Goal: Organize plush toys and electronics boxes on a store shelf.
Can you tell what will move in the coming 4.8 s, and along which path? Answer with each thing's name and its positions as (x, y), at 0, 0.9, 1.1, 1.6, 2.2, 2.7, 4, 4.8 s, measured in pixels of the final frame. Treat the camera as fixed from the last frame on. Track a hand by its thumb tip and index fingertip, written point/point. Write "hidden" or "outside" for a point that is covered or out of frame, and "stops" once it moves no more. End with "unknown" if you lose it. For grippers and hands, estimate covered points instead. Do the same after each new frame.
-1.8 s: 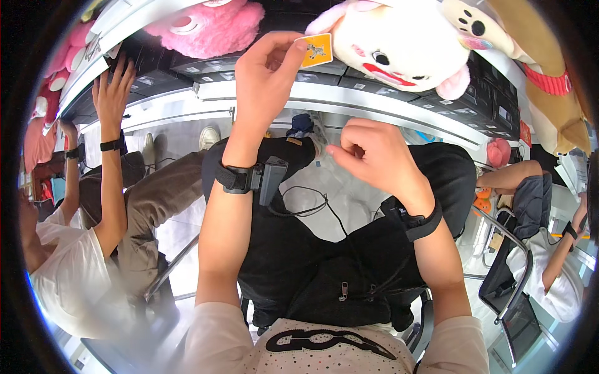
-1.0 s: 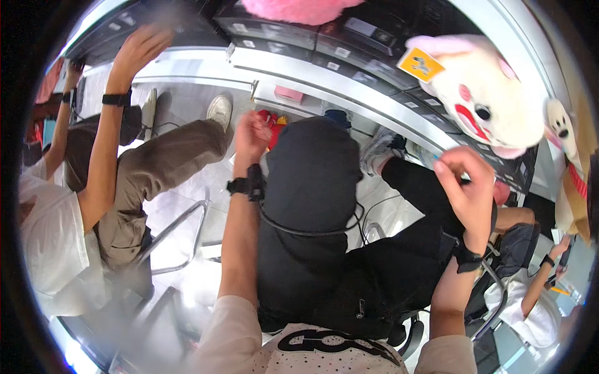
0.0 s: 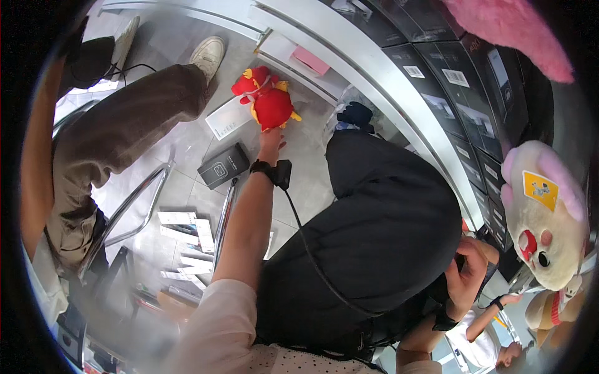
yellow zebra card: hidden hidden hidden hidden hidden (375, 138) (528, 181) (523, 181)
left hand: (279, 128)/(278, 127) outside/(242, 18) (425, 67)/(379, 71) (409, 82)/(387, 71) (462, 85)/(437, 81) (467, 92)/(440, 83) (546, 162)/(541, 149) (533, 151)/(530, 142)
right hand: (445, 257)/(452, 249) (384, 212)/(386, 198) (376, 203)/(377, 189) (378, 176)/(377, 157) (360, 144)/(365, 129) (384, 147)/(383, 145) (531, 208)/(518, 174) (537, 215)/(522, 180)

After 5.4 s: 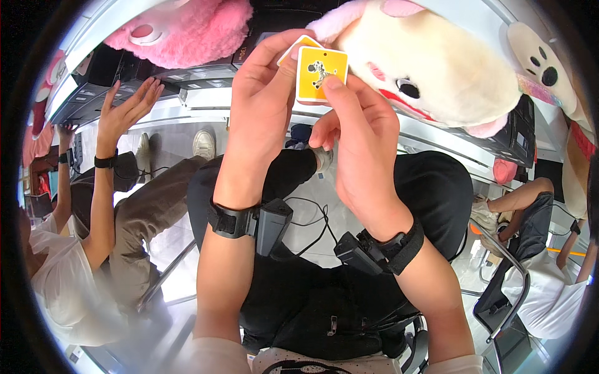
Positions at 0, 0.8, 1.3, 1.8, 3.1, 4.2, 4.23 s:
yellow zebra card: (322, 75) (322, 74) (324, 77) (322, 77) (330, 67) (326, 64) (326, 63)
yellow zebra card: (296, 50) (307, 44) (309, 46) (313, 48) hidden hidden hidden
left hand: (295, 54)/(308, 36) (290, 54)/(302, 40) (292, 56)/(306, 40) (285, 57)/(306, 42) (311, 51)/(322, 48) (317, 47)/(331, 49) (317, 47)/(332, 50)
right hand: (331, 80)/(314, 76) (329, 80)/(317, 70) (330, 81)/(316, 74) (331, 81)/(315, 77) (326, 89)/(334, 113) (339, 62)/(346, 52) (340, 62)/(346, 52)

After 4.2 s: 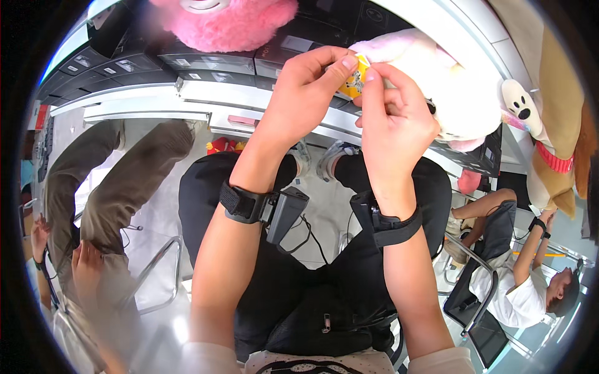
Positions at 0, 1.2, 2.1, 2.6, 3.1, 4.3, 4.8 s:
white plush toy with pink ears: (445, 86) (445, 86) (445, 86) (449, 81) (447, 92) (510, 171) (442, 110)
yellow zebra card: (355, 77) (350, 70) (364, 69) (366, 69) (379, 89) hidden (365, 143)
left hand: (353, 61)/(359, 65) (351, 56)/(350, 60) (361, 51)/(366, 56) (357, 51)/(362, 54) (376, 75)/(374, 73) (443, 145)/(479, 123) (411, 124)/(394, 61)
right hand: (368, 78)/(374, 70) (363, 76)/(370, 71) (376, 70)/(381, 66) (383, 88)/(394, 81) (431, 121)/(442, 131) (467, 184)/(471, 192) (426, 126)/(473, 112)

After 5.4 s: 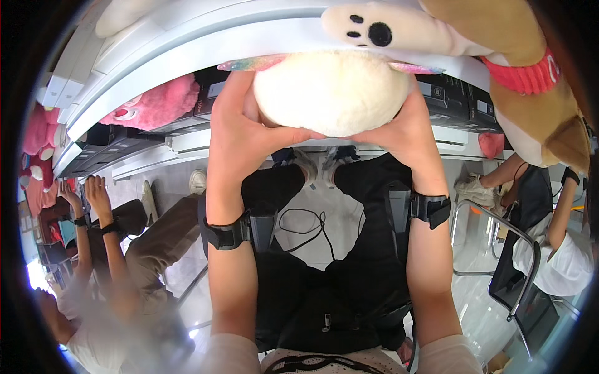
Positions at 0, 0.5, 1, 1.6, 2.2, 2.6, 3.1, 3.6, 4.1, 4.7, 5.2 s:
white plush toy with pink ears: (329, 92) (318, 85) (315, 83) (327, 103) (316, 88) (322, 81) (318, 72) (319, 74) (310, 73) (314, 78) (314, 78)
yellow zebra card: hidden hidden (261, 103) (269, 140) (265, 120) (263, 108) (263, 101) (254, 105) (245, 109) (252, 115) (277, 122)
left hand: (315, 133)/(285, 66) (306, 116)/(264, 62) (309, 102)/(265, 56) (317, 151)/(276, 82) (298, 124)/(264, 73) (305, 111)/(265, 61) (315, 108)/(257, 57) (283, 90)/(251, 58) (300, 109)/(248, 65) (288, 102)/(246, 68) (290, 90)/(260, 60)
right hand: (339, 137)/(366, 66) (341, 118)/(376, 63) (337, 107)/(366, 49) (347, 140)/(371, 81) (341, 115)/(361, 65) (338, 109)/(354, 62) (332, 107)/(373, 50) (340, 105)/(386, 45) (342, 102)/(368, 57) (334, 110)/(380, 49) (342, 96)/(363, 52)

